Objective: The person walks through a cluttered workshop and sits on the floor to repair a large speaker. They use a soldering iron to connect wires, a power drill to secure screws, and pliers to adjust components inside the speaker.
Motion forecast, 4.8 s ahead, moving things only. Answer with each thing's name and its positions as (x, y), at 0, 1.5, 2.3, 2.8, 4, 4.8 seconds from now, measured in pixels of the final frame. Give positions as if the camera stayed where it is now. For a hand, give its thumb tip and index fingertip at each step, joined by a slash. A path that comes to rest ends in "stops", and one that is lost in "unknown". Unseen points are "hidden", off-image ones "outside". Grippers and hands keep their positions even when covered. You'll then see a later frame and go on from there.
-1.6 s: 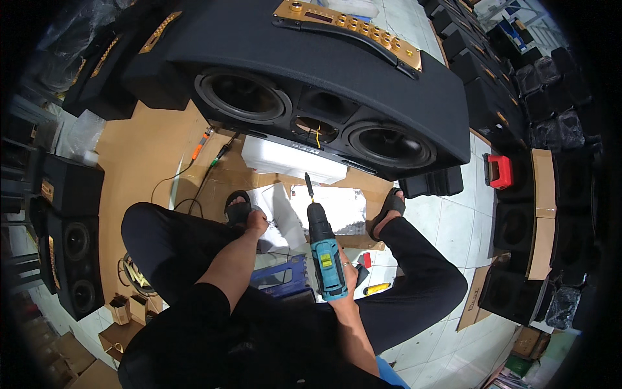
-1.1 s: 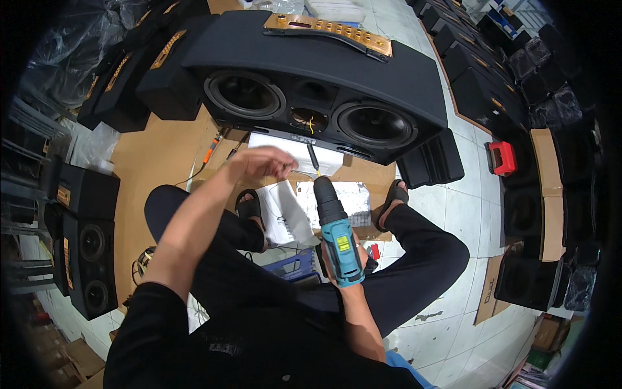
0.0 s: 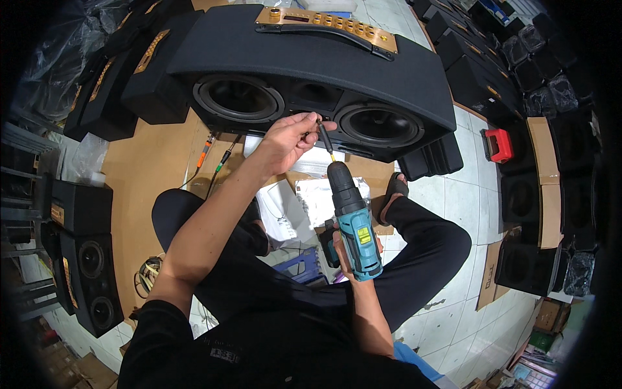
teal cordless drill: (354, 224) (338, 201) (339, 217) (349, 199) (354, 192) (354, 192)
orange-red handled cutting pliers: hidden hidden (329, 251) (329, 251) (342, 173) (330, 144)
small screw: (318, 119) (341, 93) hidden hidden hidden hidden
left hand: (313, 114)/(323, 120) (320, 155)/(318, 164) (272, 219)/(270, 221) (273, 224)/(270, 222) (309, 121)/(316, 126) (309, 129)/(310, 131)
right hand: (337, 234)/(347, 218) (326, 209)/(353, 180) (342, 235)/(357, 207) (344, 213)/(364, 194) (331, 174)/(332, 166) (322, 140)/(325, 138)

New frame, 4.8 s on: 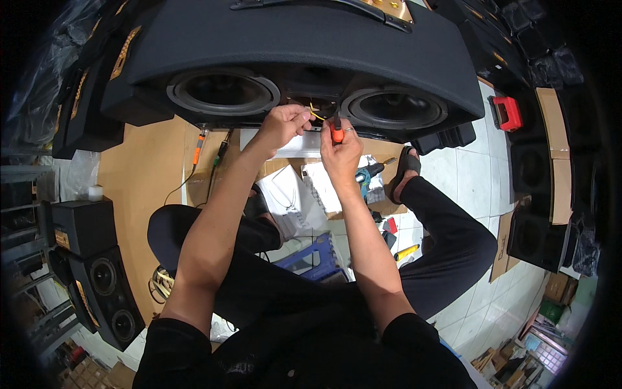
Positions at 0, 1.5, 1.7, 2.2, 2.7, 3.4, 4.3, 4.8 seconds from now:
orange-red handled cutting pliers: (336, 130) (331, 131) (332, 131) (329, 132) (329, 132) (322, 141) (326, 173) (332, 219)
left hand: (310, 114)/(311, 115) (322, 116)/(324, 110) (323, 115)/(324, 109) (323, 116)/(323, 110) (323, 117)/(325, 110) (325, 128)/(315, 115) (305, 121)/(322, 108) (306, 110)/(310, 103)
right hand: (326, 127)/(330, 124) (326, 133)/(331, 127) (327, 133)/(332, 125) (323, 131)/(327, 130) (326, 131)/(330, 130) (308, 132)/(309, 135) (317, 163)/(315, 164) (331, 221)/(333, 220)

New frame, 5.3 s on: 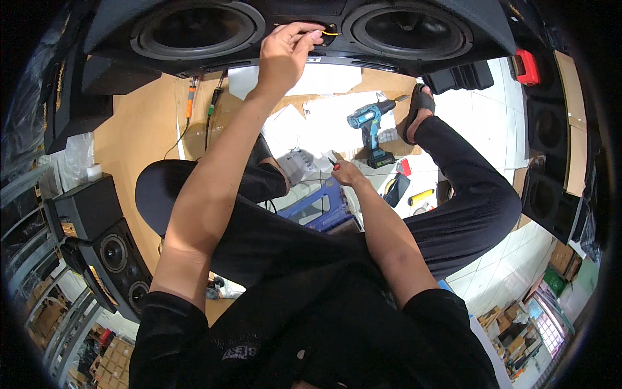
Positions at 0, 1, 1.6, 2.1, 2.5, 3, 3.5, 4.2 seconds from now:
orange-red handled cutting pliers: (336, 166) (343, 66) (334, 59) (335, 59) (335, 59) (336, 60) (334, 59) (338, 90)
yellow and black speaker wires: (328, 34) (325, 44) (323, 44) (324, 43) (324, 43) (319, 42) (308, 42) (302, 46)
left hand: (316, 35)/(320, 31) (322, 43)/(324, 36) (322, 42)/(322, 36) (321, 43)/(322, 36) (323, 42)/(322, 38) (325, 51)/(323, 37) (327, 54)/(314, 38) (322, 57)/(311, 45)
right hand: (333, 172)/(338, 167) (336, 73)/(346, 61) (327, 64)/(337, 55) (325, 61)/(336, 54) (329, 62)/(339, 54) (332, 66)/(338, 60) (322, 66)/(325, 61) (324, 90)/(326, 84)

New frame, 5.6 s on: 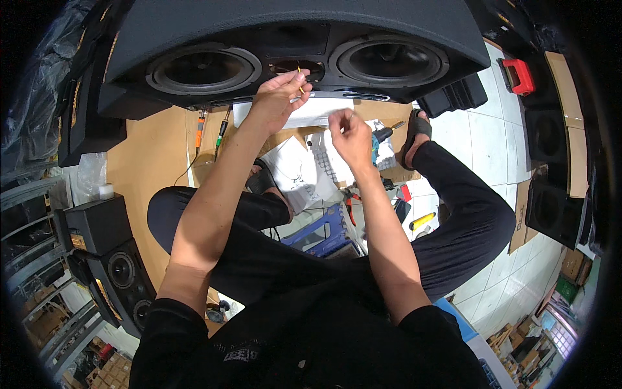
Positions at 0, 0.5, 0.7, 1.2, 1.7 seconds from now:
yellow and black speaker wires: (300, 86) (303, 77) (303, 78) (304, 79) (310, 74)
left hand: (301, 73)/(307, 74) (307, 77)/(307, 76) (308, 76)/(306, 76) (310, 77)/(308, 76) (314, 78)/(313, 79)
right hand: (332, 122)/(335, 122) (315, 85)/(309, 93) (320, 89)/(315, 95) (318, 94)/(312, 97) (312, 95)/(309, 97)

